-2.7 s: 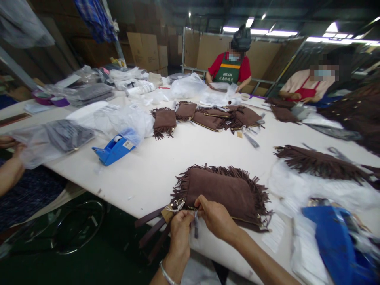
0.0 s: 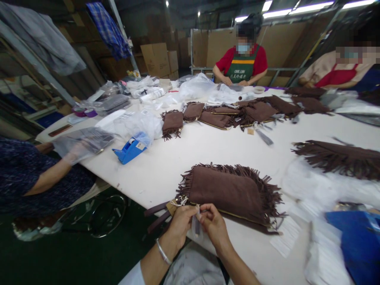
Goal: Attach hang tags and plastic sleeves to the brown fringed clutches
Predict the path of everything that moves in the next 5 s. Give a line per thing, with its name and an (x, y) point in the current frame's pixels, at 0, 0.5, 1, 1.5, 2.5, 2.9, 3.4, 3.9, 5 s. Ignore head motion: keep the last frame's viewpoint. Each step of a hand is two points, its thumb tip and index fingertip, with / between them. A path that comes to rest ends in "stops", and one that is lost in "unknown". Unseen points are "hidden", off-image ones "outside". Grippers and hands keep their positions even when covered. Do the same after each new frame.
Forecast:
brown fringed clutch: (228, 194) (228, 194) (230, 192) (231, 190) (238, 189) (238, 189) (235, 189) (249, 191) (293, 220)
small clear plastic sleeve: (198, 221) (201, 222) (208, 220) stops
left hand: (200, 208)/(200, 212) (203, 206)/(202, 211) (182, 211)/(184, 204) (191, 201)/(191, 200) (214, 182)/(212, 189) (220, 186)/(223, 174) (221, 181)/(217, 177) (241, 158)/(223, 164) (261, 185)/(256, 178)
right hand: (199, 214)/(202, 211) (203, 215)/(204, 212) (218, 212)/(216, 199) (239, 202)/(233, 199) (241, 195)/(235, 183) (235, 196)/(229, 185) (279, 214)/(275, 199) (303, 198)/(295, 190) (343, 233)/(308, 209)

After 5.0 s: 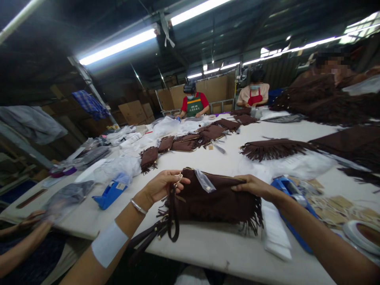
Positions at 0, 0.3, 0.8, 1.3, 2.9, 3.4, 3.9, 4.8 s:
brown fringed clutch: (215, 196) (195, 176) (194, 197) (180, 203) (191, 197) stops
left hand: (181, 177)/(184, 176) (159, 173)/(162, 172) (162, 215)/(165, 223) (160, 230)/(163, 232) unknown
right hand: (234, 191)/(226, 186) (213, 168)/(209, 166) (219, 200)/(206, 190) (211, 207)/(204, 196) (197, 251)/(203, 257) (266, 208)/(264, 210) (239, 239)/(242, 224) (222, 242)/(224, 244)

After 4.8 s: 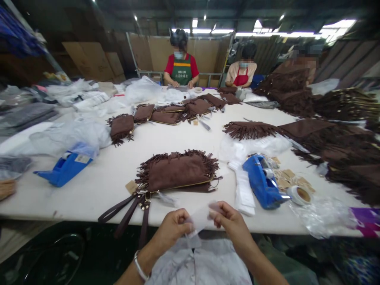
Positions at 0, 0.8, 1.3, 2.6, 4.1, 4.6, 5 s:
long clear plastic sleeve: (201, 219) (160, 230) (142, 253) (127, 267) (127, 270) (127, 261) (122, 275)
left hand: (196, 228)/(193, 226) (146, 254)/(142, 259) (126, 280)/outside (121, 274)/(121, 281) (127, 262)/(133, 262) (128, 246)/(133, 251) (131, 251)/(134, 257)
right hand: (211, 211)/(211, 212) (178, 205)/(181, 209) (162, 216)/(167, 222) (136, 235)/(142, 240) (132, 234)/(141, 239) (133, 235)/(139, 240) (144, 206)/(146, 210)

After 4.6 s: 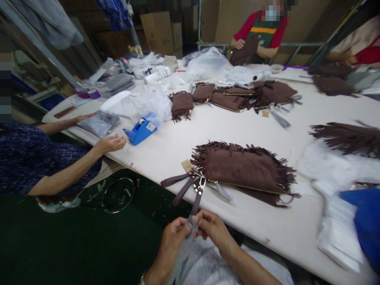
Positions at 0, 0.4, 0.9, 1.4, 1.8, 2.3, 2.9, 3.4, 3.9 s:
long clear plastic sleeve: (189, 236) (183, 245) (197, 222) (199, 213) (203, 200) (202, 195) (201, 213) (203, 221) (197, 225)
left hand: (191, 223)/(192, 228) (191, 228)/(191, 233) (204, 205)/(204, 210) (205, 195)/(205, 198) (204, 194)/(203, 199) (204, 190)/(204, 196) (210, 186)/(209, 188) (205, 199)/(208, 203) (207, 196)/(204, 199)
right hand: (195, 215)/(198, 221) (204, 191)/(203, 195) (208, 194)/(207, 200) (209, 194)/(209, 199) (219, 198)/(212, 191) (214, 191)/(205, 185) (212, 191)/(207, 185) (210, 189)/(206, 186) (214, 206)/(210, 207)

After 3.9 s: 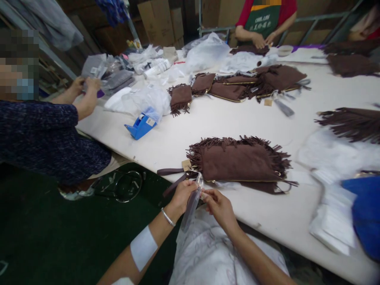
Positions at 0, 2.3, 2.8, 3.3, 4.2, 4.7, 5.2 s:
long clear plastic sleeve: (190, 210) hidden hidden (198, 196) (189, 209) (192, 207) (193, 205)
right hand: (206, 194)/(204, 195) outside outside outside (201, 188)/(196, 190) (202, 189)/(198, 188) (205, 190)/(201, 183)

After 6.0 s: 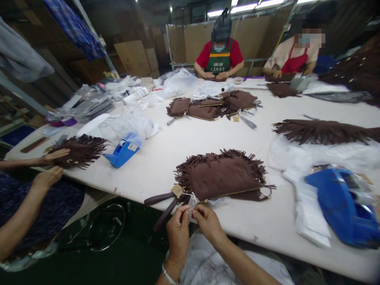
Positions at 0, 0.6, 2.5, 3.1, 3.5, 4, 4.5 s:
long clear plastic sleeve: (192, 214) (191, 212) (193, 241) (189, 243) (196, 247) (186, 247) (185, 243)
left hand: (189, 211)/(190, 208) (189, 214)/(189, 208) (196, 214)/(196, 212) (198, 211)/(196, 219) (190, 208)/(198, 216) (184, 279)/(188, 282) (181, 278)/(183, 283)
right hand: (194, 211)/(193, 216) (193, 204)/(192, 213) (194, 206)/(191, 210) (195, 206)/(196, 216) (206, 209)/(202, 213) (213, 198)/(211, 191) (213, 198)/(211, 192)

